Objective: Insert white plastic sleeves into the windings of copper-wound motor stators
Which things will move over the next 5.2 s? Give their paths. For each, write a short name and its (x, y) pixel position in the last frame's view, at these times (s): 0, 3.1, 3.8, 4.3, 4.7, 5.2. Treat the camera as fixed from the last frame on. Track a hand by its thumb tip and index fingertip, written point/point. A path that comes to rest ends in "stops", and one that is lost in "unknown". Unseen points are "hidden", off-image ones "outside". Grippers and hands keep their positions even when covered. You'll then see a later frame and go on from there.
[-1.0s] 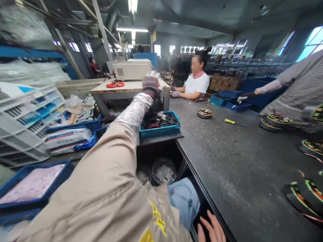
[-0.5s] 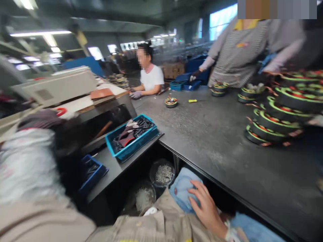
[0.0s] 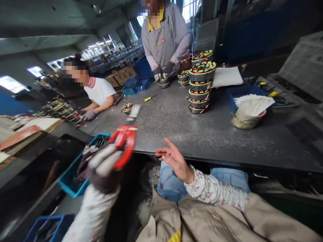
red-handled scissors: (125, 136) (238, 141) (255, 141) (249, 142) stops
copper-wound motor stator: (203, 71) (192, 137) stops
white plastic tie: hidden hidden hidden hidden (253, 106) (291, 106)
left hand: (122, 155)/(120, 153) (198, 143)/(198, 133) (195, 148)/(195, 142) (203, 148)/(203, 143) (203, 146)/(202, 140) (204, 145)/(201, 136)
right hand: (163, 158)/(162, 141) (275, 169)/(264, 180) (242, 149)/(243, 147) (241, 113)/(244, 114) (255, 113)/(255, 111) (306, 103)/(315, 103)

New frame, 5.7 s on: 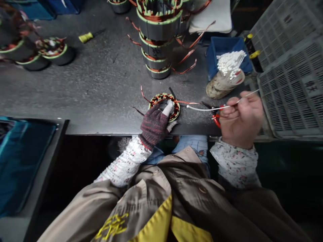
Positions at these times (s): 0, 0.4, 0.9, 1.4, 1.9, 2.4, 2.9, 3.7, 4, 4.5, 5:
copper-wound motor stator: (164, 109) (165, 108) (164, 108) (164, 107) (165, 107) (164, 108) (165, 108) (167, 109) (171, 111) (161, 110) (162, 109)
white plastic tie: (222, 108) (185, 136) (184, 131) (176, 120) (177, 122) (176, 121) (187, 117) (191, 106) (188, 107) (181, 86) (183, 86)
white plastic tie: hidden hidden hidden hidden hidden hidden hidden hidden (235, 69) (184, 121) (186, 124)
left hand: (177, 122)/(173, 104) (175, 122)/(172, 104) (172, 121)/(173, 107) (174, 117)/(175, 113) (174, 117)/(174, 114) (175, 120)/(178, 114) (176, 121)/(171, 121) (166, 120)/(164, 119) (165, 129)/(170, 123) (171, 122)/(169, 119) (173, 122)/(169, 107)
right hand: (239, 101)/(240, 97) (178, 125)/(184, 124) (175, 123)/(181, 123) (177, 120)/(179, 120) (179, 123)/(177, 126) (178, 125)/(183, 133) (198, 112)/(195, 125) (175, 122)/(175, 121) (226, 80)/(230, 82) (193, 140)/(189, 140) (194, 148)/(189, 148)

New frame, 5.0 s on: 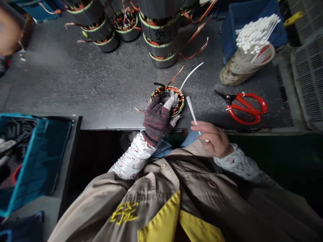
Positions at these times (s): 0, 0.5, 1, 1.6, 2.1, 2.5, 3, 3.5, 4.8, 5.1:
copper-wound motor stator: (168, 101) (168, 102) (168, 102) (168, 101) (168, 102) (174, 104) (179, 103) (180, 103) (170, 103) (170, 102)
white plastic tie: (191, 73) (192, 74) (193, 74) (195, 75) (196, 75) (213, 74) (206, 69) (201, 70) (177, 64) (177, 63)
white plastic tie: (194, 117) (185, 113) (181, 113) (181, 113) (186, 115) (183, 106) (196, 85) (195, 86) (184, 78) (185, 77)
white plastic tie: hidden hidden hidden hidden hidden hidden hidden (266, 38) (192, 124) (193, 127)
right hand: (203, 143)/(198, 143) (197, 125)/(190, 126) (187, 119)/(185, 122) (183, 112)/(184, 118) (190, 123)/(187, 129) (193, 86)/(188, 100) (186, 123)/(180, 116) (246, 60)/(256, 57) (202, 129)/(196, 131) (206, 140)/(202, 141)

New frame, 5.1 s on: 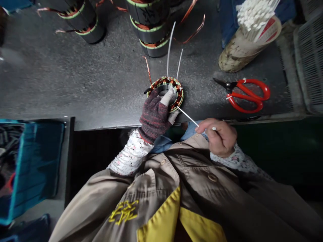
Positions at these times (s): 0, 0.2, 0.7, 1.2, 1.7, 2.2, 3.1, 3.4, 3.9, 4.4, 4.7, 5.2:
red-handled scissors: (245, 93) (245, 93) (245, 93) (245, 93) (245, 93) (245, 93) (245, 93) (245, 93) (245, 93) (245, 93) (245, 93) (220, 97)
white plastic tie: (170, 47) (170, 48) (170, 47) (169, 48) (171, 49) (169, 48) (170, 49) (171, 49) (173, 50) (180, 51) (175, 55) (177, 59)
white plastic tie: (180, 64) (180, 64) (181, 63) (179, 64) (181, 65) (179, 64) (181, 66) (181, 66) (184, 66) (190, 72) (184, 73) (184, 78)
white plastic tie: (192, 120) (192, 120) (197, 126) (190, 123) (187, 116) (186, 114) (182, 111) (180, 110) (189, 111) (190, 100) (186, 105) (187, 104)
left hand: (179, 111)/(176, 92) (181, 112)/(175, 93) (181, 112)/(175, 93) (178, 112)/(174, 93) (179, 113)/(175, 93) (178, 112)/(175, 94) (175, 108)/(178, 104) (176, 110)/(178, 104) (177, 110)/(178, 105) (182, 115)/(173, 114) (177, 115)/(173, 108) (177, 117)/(172, 108)
right hand: (207, 132)/(202, 134) (205, 128)/(203, 133) (221, 128)/(200, 126) (180, 111)/(182, 117) (188, 118)/(188, 123) (186, 117)/(186, 122) (187, 113)/(183, 115) (181, 110)/(184, 117) (191, 110)/(191, 121) (201, 89)/(200, 107) (201, 97)/(205, 99) (216, 98)/(213, 82)

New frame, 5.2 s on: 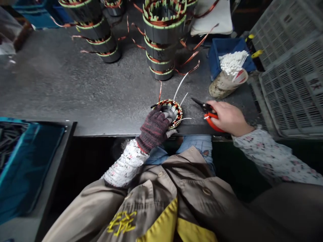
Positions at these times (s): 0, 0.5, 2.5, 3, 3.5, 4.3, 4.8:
red-handled scissors: (211, 116) (206, 118) (220, 109) (219, 110) stops
copper-wound motor stator: (168, 114) (168, 114) (129, 105) stops
copper-wound motor stator: (165, 19) (165, 19) hidden hidden (175, 113) (169, 114) (171, 113)
white plastic tie: (180, 85) (145, 85) stops
white plastic tie: hidden hidden hidden hidden (236, 73) (214, 94) (199, 109)
right hand: (208, 117)/(205, 104) (197, 119)/(194, 108) (207, 117)/(206, 112) (206, 115)/(207, 112) (228, 90)/(229, 90) unknown

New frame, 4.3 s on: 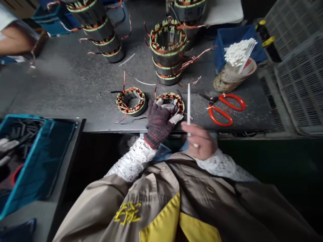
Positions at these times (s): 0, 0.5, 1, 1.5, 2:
white plastic tie: (218, 87) (200, 103) (185, 127) (181, 119) (179, 118)
left hand: (179, 115)/(172, 110) (180, 122)/(177, 112) (180, 121)/(177, 105) (177, 117)/(180, 116) (179, 119)/(181, 115)

